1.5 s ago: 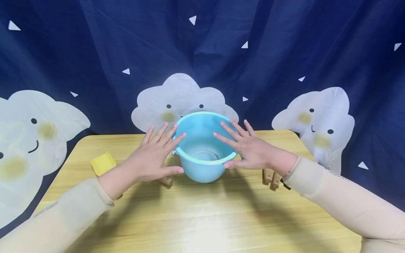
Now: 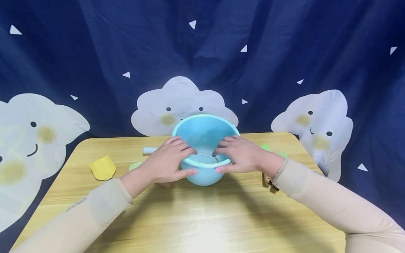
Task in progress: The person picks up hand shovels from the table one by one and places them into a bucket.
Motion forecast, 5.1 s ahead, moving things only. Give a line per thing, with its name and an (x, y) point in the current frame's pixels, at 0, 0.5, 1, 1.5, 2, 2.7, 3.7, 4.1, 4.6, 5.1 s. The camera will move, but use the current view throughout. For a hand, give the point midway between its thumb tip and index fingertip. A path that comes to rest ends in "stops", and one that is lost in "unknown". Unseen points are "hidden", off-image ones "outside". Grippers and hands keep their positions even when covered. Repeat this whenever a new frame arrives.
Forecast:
light blue plastic bucket: (205, 150) (205, 149) (202, 151) (200, 152) (199, 154) stops
left hand: (195, 164) (190, 165) (186, 167) (183, 170) (183, 173) (182, 175) (171, 146) (163, 140) (160, 137) (158, 137)
right hand: (214, 165) (223, 166) (220, 167) (217, 170) (216, 173) stops

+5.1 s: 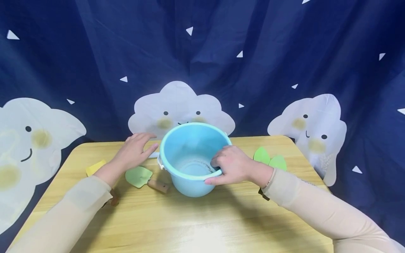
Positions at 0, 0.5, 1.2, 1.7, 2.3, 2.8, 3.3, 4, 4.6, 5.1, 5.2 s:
left hand: (156, 140) (159, 146) (157, 152) (157, 158) (154, 159) (154, 159) (154, 159) (152, 156) (150, 155) stops

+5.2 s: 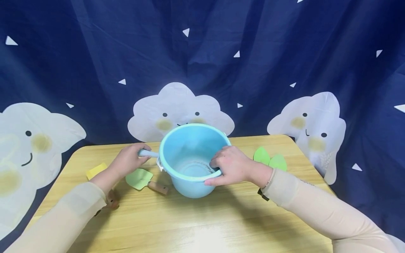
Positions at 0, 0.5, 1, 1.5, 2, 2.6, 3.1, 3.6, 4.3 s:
light blue plastic shovel: (153, 155) (152, 154) (150, 154) (149, 153) (148, 153) (147, 152) (146, 148) (146, 144) (145, 134)
left hand: (147, 155) (146, 154) (142, 151) (141, 149) (141, 147) (142, 144) (141, 139) (139, 134) (137, 125)

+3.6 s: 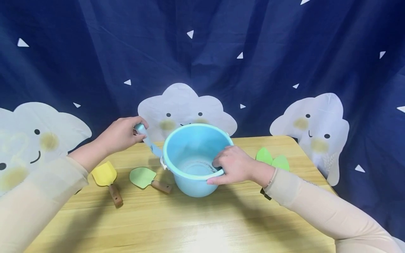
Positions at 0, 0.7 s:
light blue plastic shovel: (150, 143) (149, 133)
left hand: (144, 133) (142, 124)

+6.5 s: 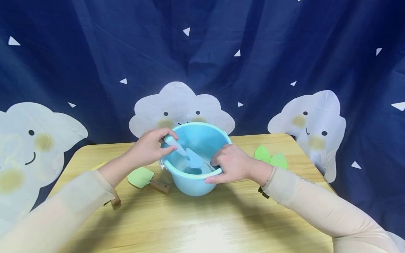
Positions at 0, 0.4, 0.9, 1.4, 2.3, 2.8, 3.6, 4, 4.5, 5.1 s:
light blue plastic shovel: (185, 153) (189, 155) (193, 156) (196, 156) (200, 156) (202, 158) (200, 160) (199, 164) (198, 166) (198, 167)
left hand: (175, 145) (180, 148) (186, 148) (190, 147) (196, 147) (200, 149) (196, 155) (191, 160) (187, 164) (186, 167)

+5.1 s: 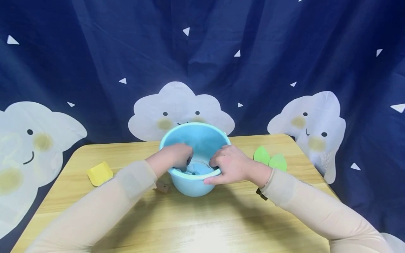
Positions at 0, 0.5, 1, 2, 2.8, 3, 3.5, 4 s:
left hand: (185, 167) (185, 168) (185, 168) (201, 147) (171, 137) (163, 137) (151, 142) (153, 160)

